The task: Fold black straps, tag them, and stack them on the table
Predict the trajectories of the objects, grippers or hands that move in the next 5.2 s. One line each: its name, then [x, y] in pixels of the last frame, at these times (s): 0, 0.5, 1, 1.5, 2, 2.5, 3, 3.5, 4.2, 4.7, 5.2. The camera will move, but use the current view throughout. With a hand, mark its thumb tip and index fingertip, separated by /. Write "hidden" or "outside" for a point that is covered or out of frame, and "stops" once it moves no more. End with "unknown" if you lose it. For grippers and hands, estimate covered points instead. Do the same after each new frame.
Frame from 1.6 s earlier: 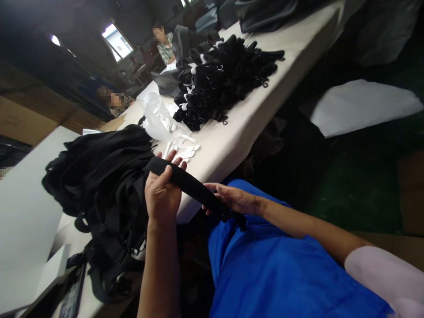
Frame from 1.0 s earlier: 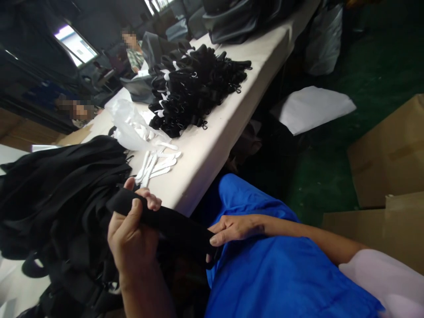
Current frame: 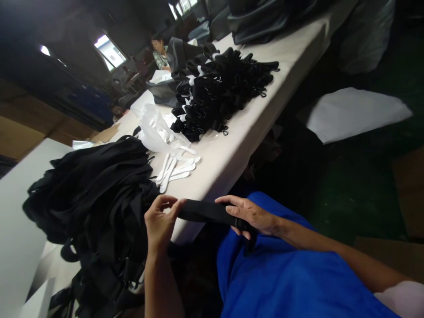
black strap with buckle and hooks: [211, 213] [211, 203] [206, 193] [214, 191] [213, 192] [208, 196] [215, 192] [191, 166] [141, 174] [163, 177] [168, 180]
white serrated tag: hidden hidden hidden hidden hidden hidden hidden hidden [182, 154] [175, 179] [168, 174]
left hand: [186, 200]/[178, 202] [203, 205]/[193, 178] [200, 194]/[216, 188] unknown
right hand: [227, 207]/[217, 203] [222, 218]/[210, 199] [198, 190]/[197, 199] [209, 175]/[208, 174] [212, 176]/[208, 178] [204, 190]/[207, 188] [204, 181]/[206, 179] [193, 160]/[194, 156] [183, 152]/[188, 153] [168, 172]/[176, 174] [171, 174]/[171, 173]

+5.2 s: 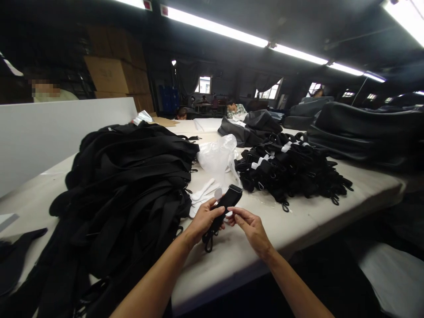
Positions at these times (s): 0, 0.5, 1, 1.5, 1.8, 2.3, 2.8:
black strap with buckle and hooks: [220, 215] [223, 243] [232, 245] [236, 244] [236, 243] [233, 234] [235, 237]
white serrated tag: [225, 209] [232, 219] [237, 226] [235, 226] [234, 226] [227, 223] [230, 227]
left hand: [227, 207]/[226, 200] [231, 222]/[233, 229] [235, 223]/[236, 226] [235, 221]/[236, 228] [237, 218]/[233, 228] unknown
right hand: [234, 215]/[228, 211] [235, 219]/[232, 220] [239, 228]/[240, 232] [236, 226]/[238, 231] [238, 224]/[240, 228] [230, 223]/[231, 223] [232, 221]/[231, 220]

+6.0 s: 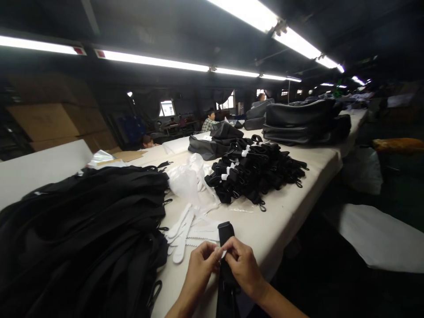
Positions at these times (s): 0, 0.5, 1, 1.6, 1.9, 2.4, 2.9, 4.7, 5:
black strap with buckle and hooks: [227, 272] [223, 270] [213, 261] [248, 175] [237, 160] hidden hidden hidden hidden
white serrated tag: [223, 254] [220, 245] [211, 243] [245, 158] [237, 154] hidden hidden hidden hidden
black strap with buckle and hooks: hidden hidden hidden hidden hidden [87, 230] [85, 206] outside [261, 308]
left hand: [221, 246]/[216, 250] [216, 247]/[216, 253] [205, 239]/[202, 246] [200, 233]/[199, 239] [198, 234]/[198, 241] [193, 241]/[196, 235] [196, 245]/[196, 242] [278, 264]/[258, 220] [229, 245]/[228, 227]
right hand: [224, 250]/[223, 253] [215, 246]/[224, 263] [216, 242]/[223, 258] [247, 157]/[245, 159] [224, 142]/[224, 143] [101, 238]/[84, 228] [99, 200]/[88, 197] outside outside

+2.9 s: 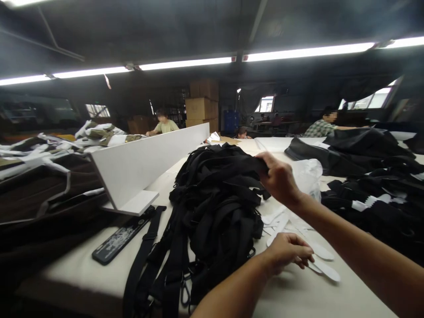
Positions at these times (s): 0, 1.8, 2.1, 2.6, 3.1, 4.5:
black strap with buckle and hooks: [250, 167] hidden outside outside outside outside

